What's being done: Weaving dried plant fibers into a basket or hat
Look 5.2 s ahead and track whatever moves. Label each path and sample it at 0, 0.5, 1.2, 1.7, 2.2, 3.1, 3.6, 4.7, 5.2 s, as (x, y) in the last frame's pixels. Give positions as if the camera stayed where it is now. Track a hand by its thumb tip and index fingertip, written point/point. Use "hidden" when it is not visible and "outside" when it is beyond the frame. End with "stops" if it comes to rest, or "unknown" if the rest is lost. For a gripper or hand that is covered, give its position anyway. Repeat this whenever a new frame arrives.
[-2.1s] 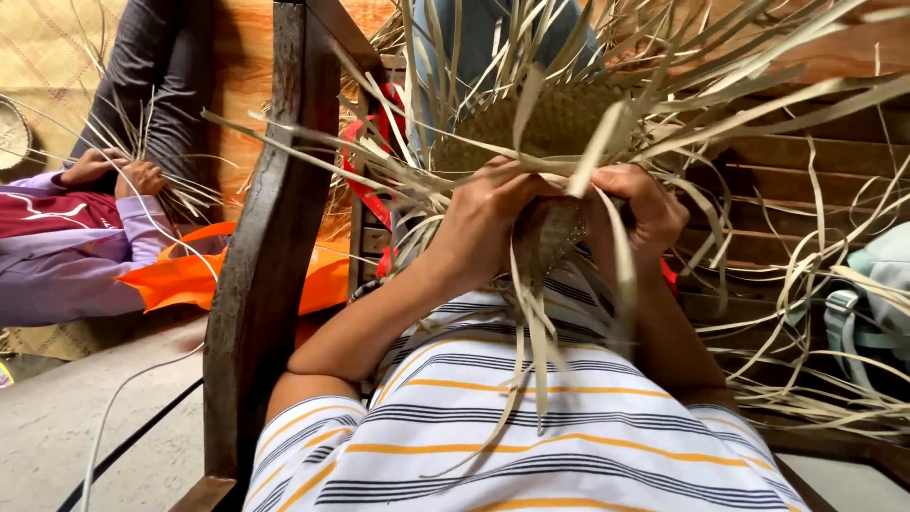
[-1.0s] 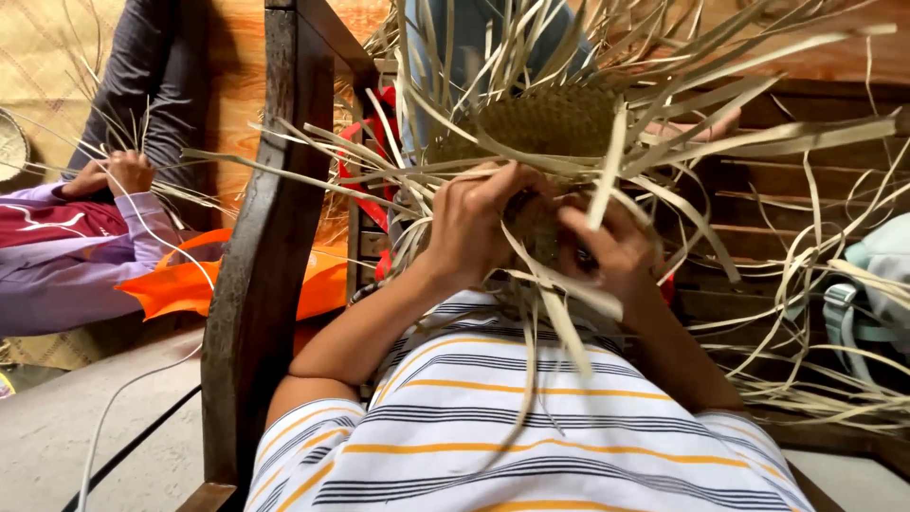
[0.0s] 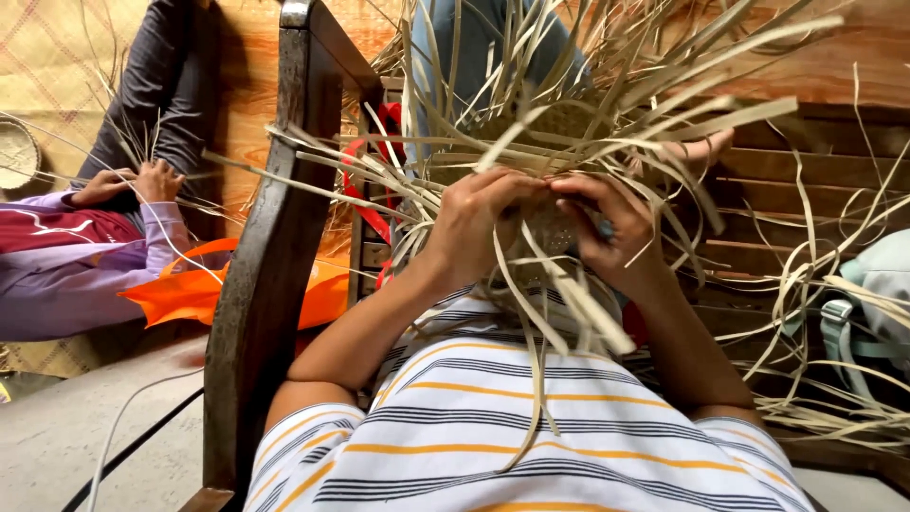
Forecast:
partly woven straw basket with loose strands: (543, 168) (541, 159) (541, 170) (538, 164) (545, 167) (534, 165) (531, 169) (531, 170) (524, 177)
left hand: (540, 199)/(543, 192) (536, 198)/(528, 199) (552, 203)/(553, 199) (548, 205)/(542, 199) (556, 219)/(547, 205) (553, 202)/(558, 198) (551, 193)/(559, 192) (554, 229)/(549, 214) (561, 227)/(561, 231)
right hand: (557, 198)/(556, 180) (551, 218)/(549, 211) (560, 201)/(558, 196) (580, 182)/(592, 172) (557, 243)/(557, 231) (561, 212)/(567, 204) (564, 189)/(584, 163) (568, 223)/(561, 217) (576, 214)/(588, 219)

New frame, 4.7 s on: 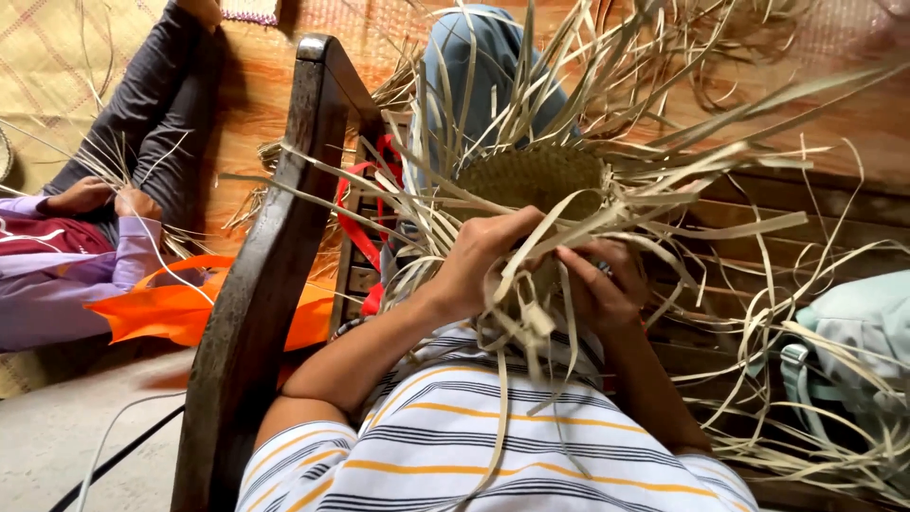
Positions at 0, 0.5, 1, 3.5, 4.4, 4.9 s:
partly woven straw basket with loose strands: (533, 203) (526, 209) (529, 213) (683, 193) (582, 194) (591, 193)
left hand: (556, 257)/(550, 243) (560, 256)/(559, 260) (549, 253)/(555, 251) (374, 84)/(420, 94) (570, 216)/(558, 198) (567, 209)/(559, 209)
right hand: (564, 254)/(558, 248) (571, 246)/(582, 251) (581, 246)/(584, 246) (765, 195)/(793, 196) (576, 206)/(583, 196) (615, 200)/(621, 203)

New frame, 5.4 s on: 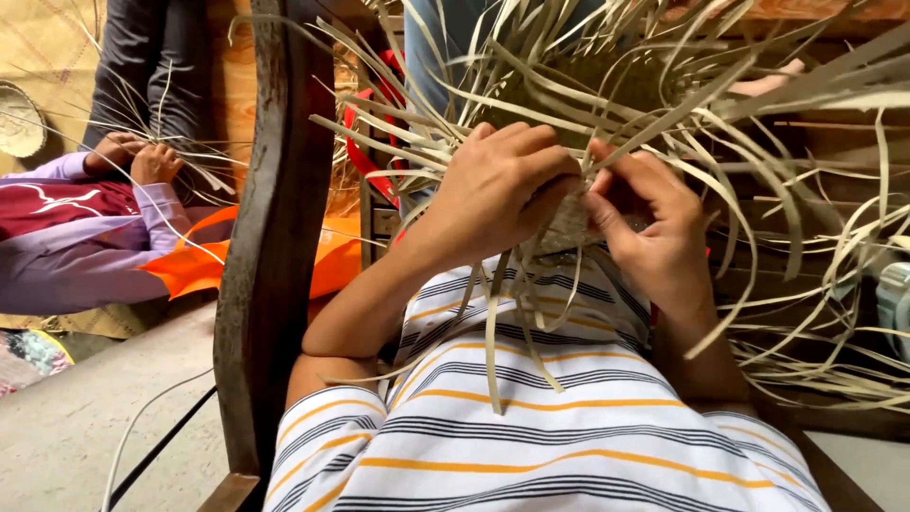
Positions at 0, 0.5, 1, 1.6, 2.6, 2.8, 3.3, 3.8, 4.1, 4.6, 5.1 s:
partly woven straw basket with loose strands: (583, 142) (583, 139) (586, 138) (565, 145) (567, 147) (563, 145) (576, 152) (568, 155) (565, 153) (562, 142) (556, 140)
left hand: (570, 183)/(571, 181) (571, 191)/(578, 191) (580, 180)/(569, 178) (571, 190)/(568, 192) (567, 185)/(570, 177) (572, 199)/(575, 185) (568, 181)/(561, 188) (563, 190)/(555, 182) (568, 189)/(555, 178) (580, 192)/(584, 189) (559, 204)/(568, 188)
right hand: (586, 192)/(593, 147) (600, 202)/(619, 181) (567, 219)/(575, 214) (593, 200)/(586, 171) (589, 209)/(600, 206) (594, 184)/(603, 178) (585, 176)/(643, 176) (568, 225)/(569, 228) (569, 211)/(574, 210) (602, 182)/(613, 181) (584, 185)/(600, 184)

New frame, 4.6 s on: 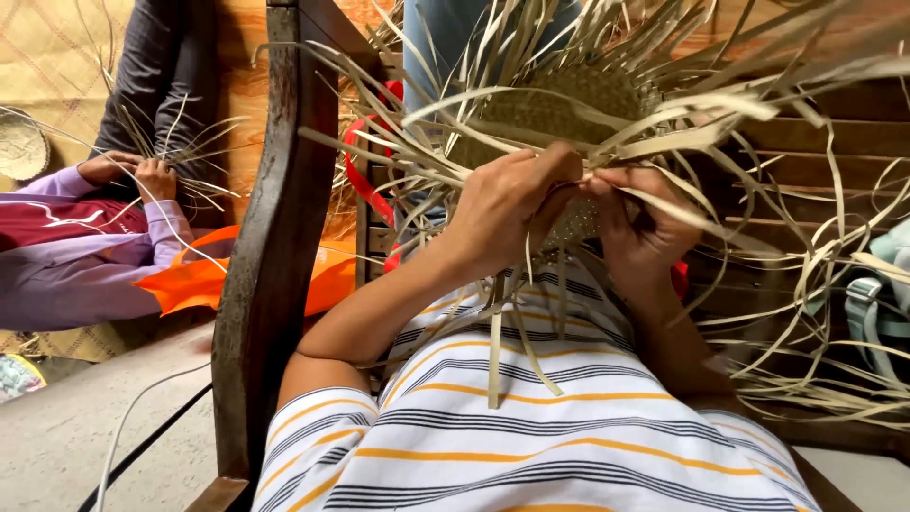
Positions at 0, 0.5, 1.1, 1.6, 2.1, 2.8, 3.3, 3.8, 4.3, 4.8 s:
partly woven straw basket with loose strands: (552, 145) (546, 146) (521, 153) (539, 153) (547, 162) (553, 142) (544, 139) (526, 159) (534, 154) (537, 149)
left hand: (569, 188)/(572, 183) (550, 200)/(558, 183) (542, 191)/(541, 156) (573, 189)/(596, 177) (558, 197)/(570, 188) (562, 186)/(559, 187) (542, 187)/(544, 190) (537, 194)/(524, 185) (552, 198)/(558, 195) (535, 186)/(540, 177)
right hand: (588, 182)/(598, 181) (572, 190)/(586, 189) (535, 214)/(548, 213) (609, 192)/(610, 200) (598, 195)/(615, 174) (577, 179)/(606, 166) (547, 211)/(537, 209) (560, 217)/(564, 206) (575, 182)/(595, 182) (570, 197)/(578, 182)

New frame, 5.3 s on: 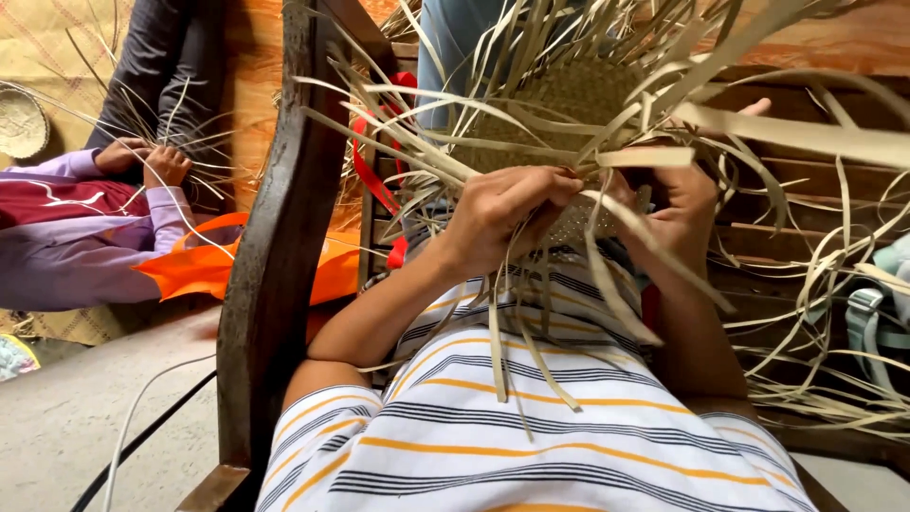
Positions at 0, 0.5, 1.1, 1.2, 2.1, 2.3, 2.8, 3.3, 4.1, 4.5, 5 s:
left hand: (568, 192)/(568, 209) (571, 202)/(571, 205) (553, 190)/(564, 182) (563, 195)/(571, 181) (578, 200)/(584, 202) (579, 185)/(586, 186) (577, 206)/(562, 200) (575, 201)/(561, 211) (569, 185)/(567, 181) (564, 214)/(563, 194) (559, 214)/(566, 198)
right hand: (600, 177)/(611, 164) (603, 175)/(630, 156) (555, 240)/(549, 243) (563, 240)/(555, 242) (592, 199)/(599, 193) (585, 213)/(600, 207) (589, 181)/(611, 160) (583, 184)/(596, 182) (578, 215)/(578, 205) (600, 193)/(616, 168) (590, 202)/(662, 149)

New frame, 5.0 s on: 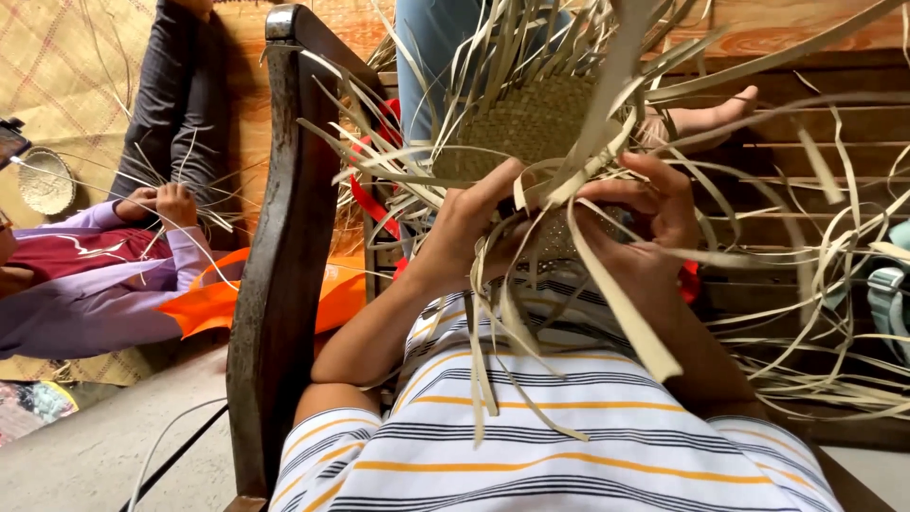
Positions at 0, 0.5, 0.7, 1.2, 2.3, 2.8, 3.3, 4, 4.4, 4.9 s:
left hand: (532, 225)/(535, 209) (536, 211)/(525, 207) (524, 193)/(516, 189) (531, 219)/(532, 200) (551, 209)/(542, 208) (539, 198)/(523, 201) (532, 202)/(522, 168) (537, 225)/(524, 173) (244, 163)/(202, 183) (540, 211)/(523, 208)
right hand: (563, 210)/(625, 152) (552, 225)/(607, 177) (532, 249)/(542, 227) (559, 218)/(556, 188) (546, 182)/(580, 134) (544, 246)/(537, 247) (552, 234)/(547, 225) (556, 203)/(557, 199) (543, 197)/(543, 196) (533, 203)/(538, 207)

